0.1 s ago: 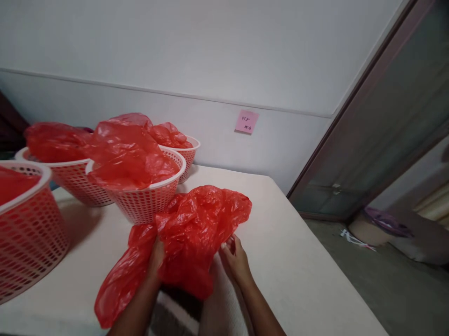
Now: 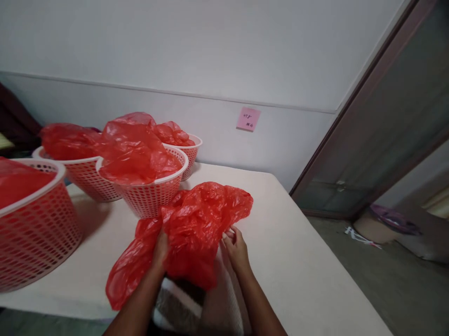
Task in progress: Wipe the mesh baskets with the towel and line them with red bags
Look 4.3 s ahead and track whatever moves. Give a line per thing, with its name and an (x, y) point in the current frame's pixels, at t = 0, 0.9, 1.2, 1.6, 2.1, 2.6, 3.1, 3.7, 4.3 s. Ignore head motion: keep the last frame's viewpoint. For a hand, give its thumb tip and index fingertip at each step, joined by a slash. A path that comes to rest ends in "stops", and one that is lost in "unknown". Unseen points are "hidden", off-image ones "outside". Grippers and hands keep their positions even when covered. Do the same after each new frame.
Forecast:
bunch of crumpled red plastic bags: (186, 238) (184, 250) (187, 243) (186, 233) (188, 234) (184, 249) (185, 257) hidden hidden
right hand: (224, 235)/(228, 227) (206, 256)/(211, 235) (209, 248)/(213, 231) (178, 255)/(176, 234) (189, 247)/(189, 234) (218, 241)/(217, 238) (238, 238)/(230, 252) unknown

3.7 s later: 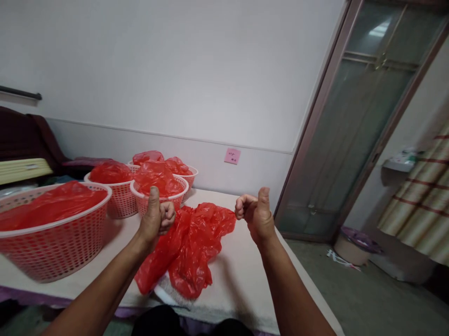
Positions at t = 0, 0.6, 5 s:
brown, gray and white striped towel: (172, 291) (172, 291) (177, 277)
right hand: (268, 187)/(238, 208) (266, 193)/(240, 216) (182, 253)/(180, 248)

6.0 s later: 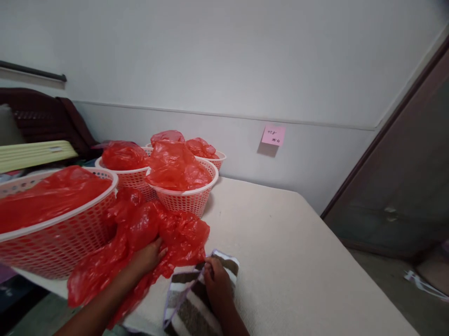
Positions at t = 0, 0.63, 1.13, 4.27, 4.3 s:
small pink mesh basket: (184, 194) (185, 193) (192, 206) (229, 215) (229, 215)
puffy red plastic bag: (177, 169) (177, 169) (177, 169) (217, 184) (219, 184)
bunch of crumpled red plastic bags: (140, 247) (162, 271) stops
brown, gray and white striped towel: (198, 297) (199, 302) (199, 306) (203, 305) (203, 305)
left hand: (167, 249)/(166, 243) (171, 193)/(175, 196) (173, 202)/(175, 200) (221, 199)/(214, 187) (221, 202)/(214, 189)
right hand: (207, 266)/(202, 263) (208, 268)/(203, 266) (209, 272)/(203, 267) (214, 274)/(207, 266) (214, 274)/(207, 266)

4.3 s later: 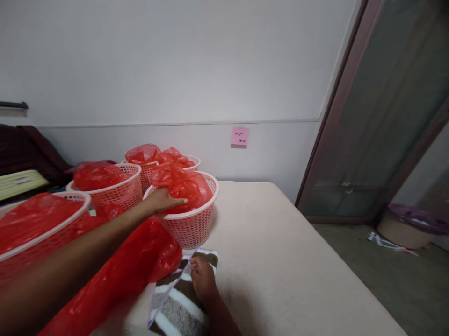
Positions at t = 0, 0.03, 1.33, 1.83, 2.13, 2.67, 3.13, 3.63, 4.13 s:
puffy red plastic bag: (181, 189) (183, 188) (167, 134) (276, 241) (278, 240) (280, 238) (270, 214) (261, 190) (260, 186)
brown, gray and white striped towel: (182, 297) (182, 297) (181, 298) (194, 272) stops
left hand: (187, 200)/(182, 192) (188, 203)/(183, 193) (160, 99)/(151, 102) (262, 177)/(252, 182) unknown
right hand: (195, 270)/(188, 264) (195, 270)/(188, 264) (197, 262)/(192, 257) (279, 292)/(272, 286) (350, 330)/(345, 319) (280, 292)/(284, 269) (269, 258)/(268, 241) (260, 215)/(260, 210) (258, 214)/(258, 209)

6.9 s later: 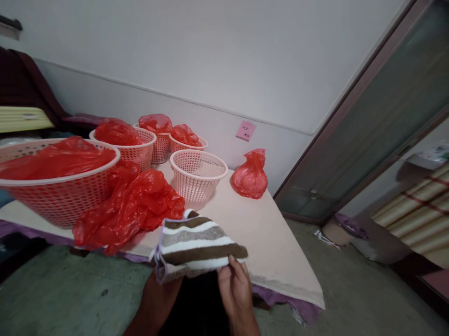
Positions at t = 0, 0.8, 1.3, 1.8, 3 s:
brown, gray and white striped towel: (196, 246) (205, 252) (220, 206) (212, 242) (208, 244)
right hand: (232, 252)/(231, 240) (237, 245)/(240, 243) (254, 216)/(256, 211) (244, 254)/(244, 256) (234, 219)/(233, 216)

